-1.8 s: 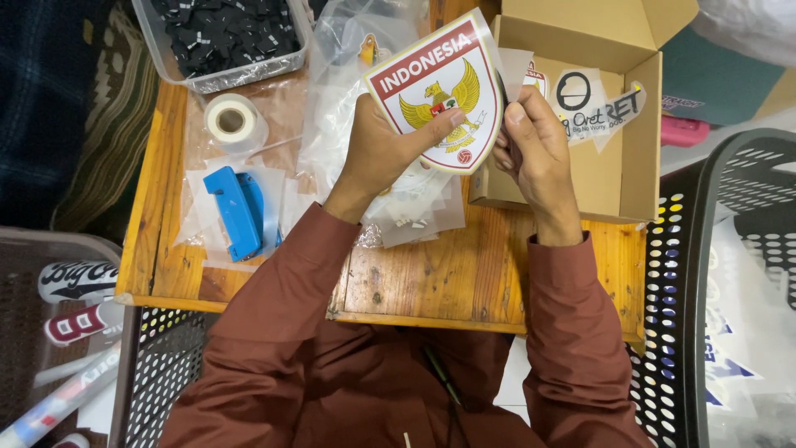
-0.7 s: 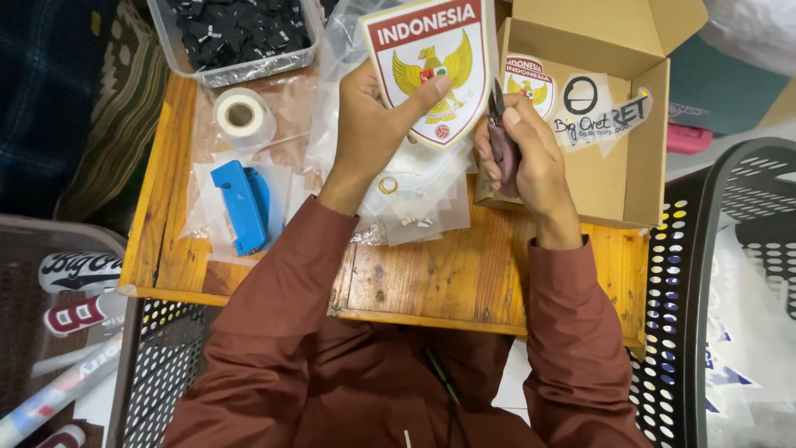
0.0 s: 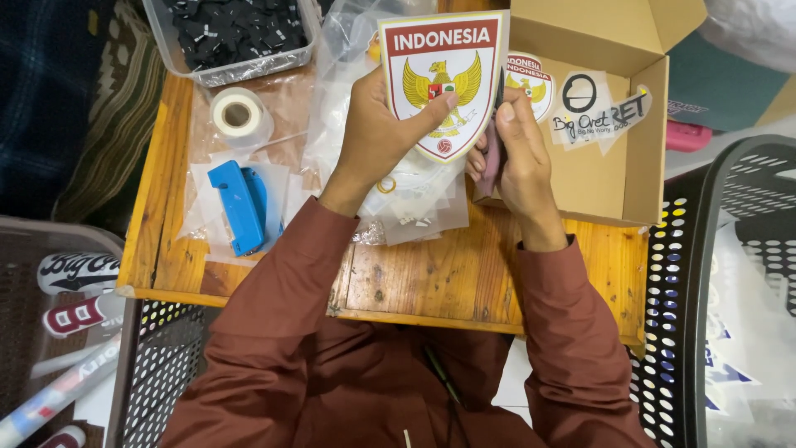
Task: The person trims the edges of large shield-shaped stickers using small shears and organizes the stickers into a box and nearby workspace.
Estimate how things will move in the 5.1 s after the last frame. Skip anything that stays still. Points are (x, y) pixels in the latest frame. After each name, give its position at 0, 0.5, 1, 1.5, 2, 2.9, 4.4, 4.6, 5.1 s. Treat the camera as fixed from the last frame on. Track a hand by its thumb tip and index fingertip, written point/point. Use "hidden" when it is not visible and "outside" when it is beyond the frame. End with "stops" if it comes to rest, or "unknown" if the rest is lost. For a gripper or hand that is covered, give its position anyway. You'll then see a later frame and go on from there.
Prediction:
large Indonesia shield sticker: (442, 82) (443, 84) (442, 83) (444, 83) (449, 89) (452, 95) (463, 112) stops
small pink-handled shears: (494, 137) (495, 138) (494, 135) (496, 136) (500, 137) (504, 135) (514, 135) stops
left hand: (456, 100)/(448, 73) (458, 102)/(450, 76) (457, 101)/(447, 73) (457, 101)/(447, 69) (463, 109)/(455, 78) (467, 113)/(459, 80) (476, 129)/(471, 96) stops
right hand: (502, 108)/(480, 108) (503, 108)/(485, 108) (501, 109)/(483, 107) (502, 108)/(482, 106) (509, 107)/(487, 108) (511, 107)/(488, 103) (525, 102)/(497, 98) stops

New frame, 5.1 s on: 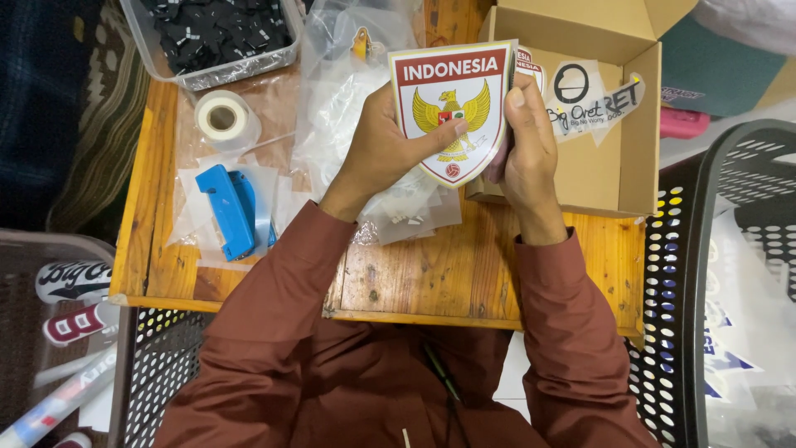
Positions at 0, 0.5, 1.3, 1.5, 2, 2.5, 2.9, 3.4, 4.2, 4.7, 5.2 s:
large Indonesia shield sticker: (451, 111) (453, 115) (453, 116) (454, 117) (455, 119) (456, 123) (455, 124) (454, 121) (491, 68) (519, 61) (566, 51)
small pink-handled shears: (505, 129) (510, 122) (511, 118) (511, 118) (511, 116) (514, 111) (513, 110) (513, 110) (564, 86) (587, 84) (627, 77)
thin trimmed strip of sticker film: hidden hidden hidden hidden hidden hidden hidden hidden hidden (463, 162) (338, 107)
left hand: (465, 127)/(458, 90) (468, 133)/(459, 96) (468, 136)/(459, 97) (469, 137)/(460, 100) (469, 137)/(462, 100) (471, 140)/(462, 102) (469, 139)/(460, 101) (467, 138)/(458, 99) (477, 160)/(461, 82) (465, 161)/(464, 157) (305, 93)/(295, 96)
right hand: (515, 92)/(488, 94) (516, 94)/(493, 85) (517, 92)/(492, 87) (519, 93)/(494, 90) (519, 92)/(496, 87) (520, 91)/(498, 89) (519, 92)/(495, 90) (520, 92)/(494, 90) (525, 80)/(535, 85) (555, 65)/(562, 83) (606, 58)/(606, 74)

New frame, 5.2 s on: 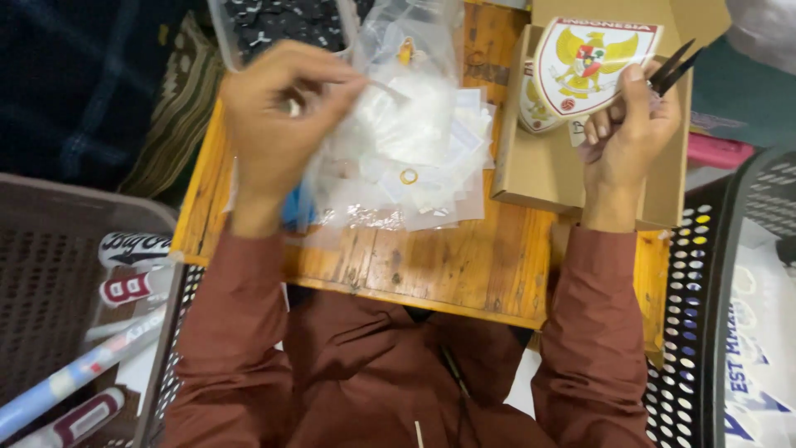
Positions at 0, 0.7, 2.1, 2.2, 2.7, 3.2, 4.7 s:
large Indonesia shield sticker: (595, 62) (568, 69) (512, 74) (512, 73) (508, 77) (505, 77) (485, 70)
small pink-handled shears: (652, 87) hidden (581, 106) (580, 105) (577, 106) (575, 105) (587, 77)
thin trimmed strip of sticker film: (388, 91) (278, 235) hidden hidden hidden hidden hidden
left hand: (363, 77)/(354, 79) (268, 240)/(268, 239) (474, 85)/(469, 36) (473, 85)/(469, 40) (457, 73)/(465, 42) (453, 71)/(464, 37) (461, 81)/(453, 49)
right hand: (632, 69)/(632, 85) (608, 71)/(608, 95) (549, 91)/(550, 97) (550, 90)/(552, 96) (547, 92)/(549, 97) (543, 92)/(549, 102) (548, 107)/(588, 84)

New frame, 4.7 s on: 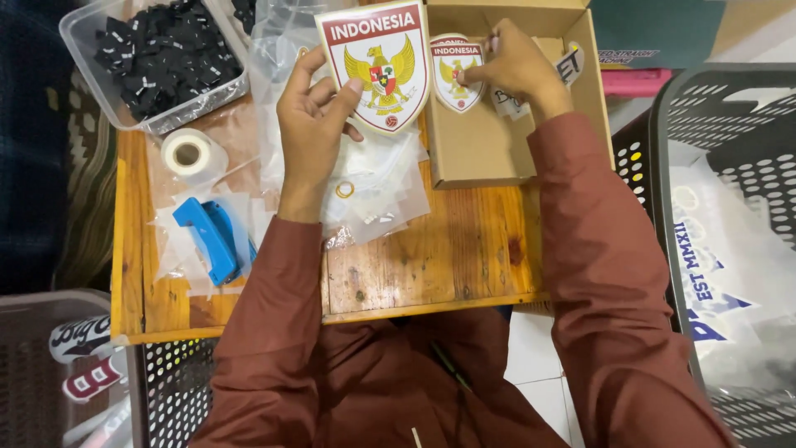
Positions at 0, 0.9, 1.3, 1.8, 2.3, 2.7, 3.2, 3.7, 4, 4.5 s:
large Indonesia shield sticker: (378, 67) (384, 72) (387, 73) (382, 71) (397, 79) (403, 87) (401, 85) (408, 82) (512, 81) (543, 68)
small pink-handled shears: (490, 45) (495, 20) (515, 54) (538, 92) (517, 105) (497, 143) (527, 158) stops
clear Big Oret sticker with round logo: (510, 95) (510, 95) (521, 75) (504, 126) (501, 135) (534, 139) stops
clear BIG ORET block-letter sticker: (562, 70) hidden hidden (523, 133) (521, 141) (532, 142) (549, 143) stops
left hand: (356, 85)/(339, 53) (362, 90)/(347, 61) (364, 89)/(349, 62) (361, 86)/(346, 58) (375, 93)/(359, 65) (382, 99)/(370, 75) (379, 96)/(366, 72) (386, 97)/(371, 71) (492, 85)/(494, 52) (513, 168)/(486, 186)
right hand: (461, 84)/(492, 52) (464, 51)/(484, 30) (529, 65)/(560, 38) (538, 121)/(533, 105) (511, 124)/(516, 116) (476, 166)/(476, 139) (518, 109)/(506, 94) (524, 127)/(519, 135) (525, 80)/(532, 44) (553, 66)/(569, 49)

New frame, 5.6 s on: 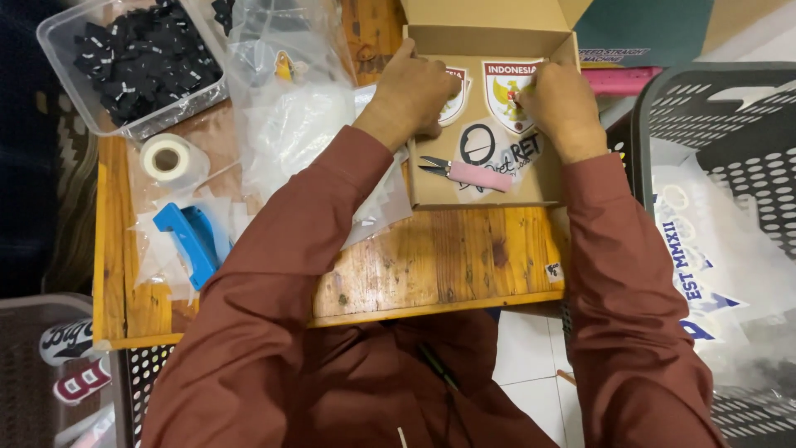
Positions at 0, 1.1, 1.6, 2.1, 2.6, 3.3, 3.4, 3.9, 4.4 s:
small pink-handled shears: (470, 174) (470, 174) (470, 174) (470, 174) (470, 174) (470, 174) (470, 174) (470, 174) (497, 180)
small Indonesia shield sticker: (448, 92) (450, 84) (449, 81) (444, 89) (439, 75) (444, 83) (443, 79) (443, 74) (446, 84)
left hand: (436, 130)/(439, 104) (439, 112)/(443, 112) (434, 114)/(437, 89) (428, 96)/(428, 106) (456, 146)/(457, 142) (427, 112)/(443, 108) (438, 102)/(452, 101) (446, 125)/(464, 110) (458, 168)/(460, 169)
right hand: (523, 93)/(537, 93) (514, 101)/(525, 94) (508, 86)/(500, 92) (496, 86)/(493, 89) (503, 128)/(509, 141) (492, 120)/(482, 110) (489, 120)/(481, 107) (501, 139)/(501, 142) (498, 125)/(487, 126)

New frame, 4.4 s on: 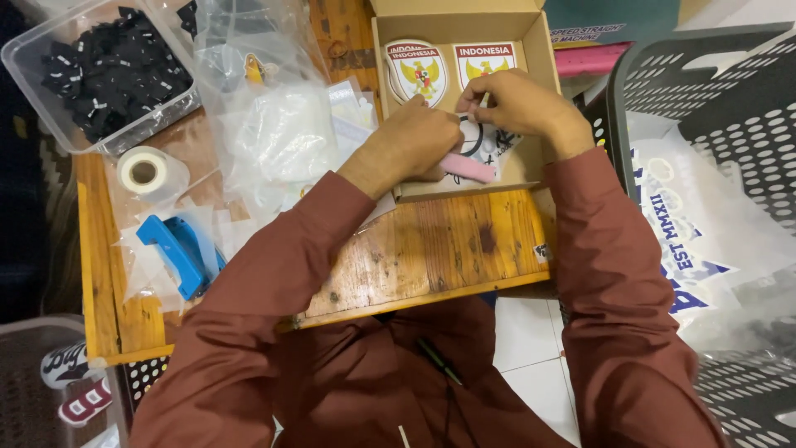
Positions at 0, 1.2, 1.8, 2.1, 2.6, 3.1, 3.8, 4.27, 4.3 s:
small pink-handled shears: (458, 164) (455, 123) (451, 120) (446, 109) (447, 116) (424, 66) (447, 119) (468, 139) (466, 143)
clear Big Oret sticker with round logo: (470, 144) (432, 165) (430, 164) (431, 163) (429, 161) (422, 153) stops
clear BIG ORET block-letter sticker: (498, 139) (490, 159) (488, 157) (487, 159) (493, 157) (526, 144) (443, 163) stops
left hand: (438, 158)/(440, 159) (460, 148)/(437, 130) (443, 144)/(438, 117) (443, 135)/(434, 117) (441, 140)/(434, 110) (428, 104)/(418, 82) (452, 140)/(448, 105) (413, 99)/(416, 90) (415, 101)/(415, 88)
right hand: (474, 112)/(463, 114) (483, 165)/(483, 134) (482, 163)/(476, 138) (478, 164)/(461, 122) (498, 162)/(487, 144) (535, 131)/(528, 97) (481, 99)/(459, 67) (483, 126)/(474, 125) (480, 129)/(472, 127)

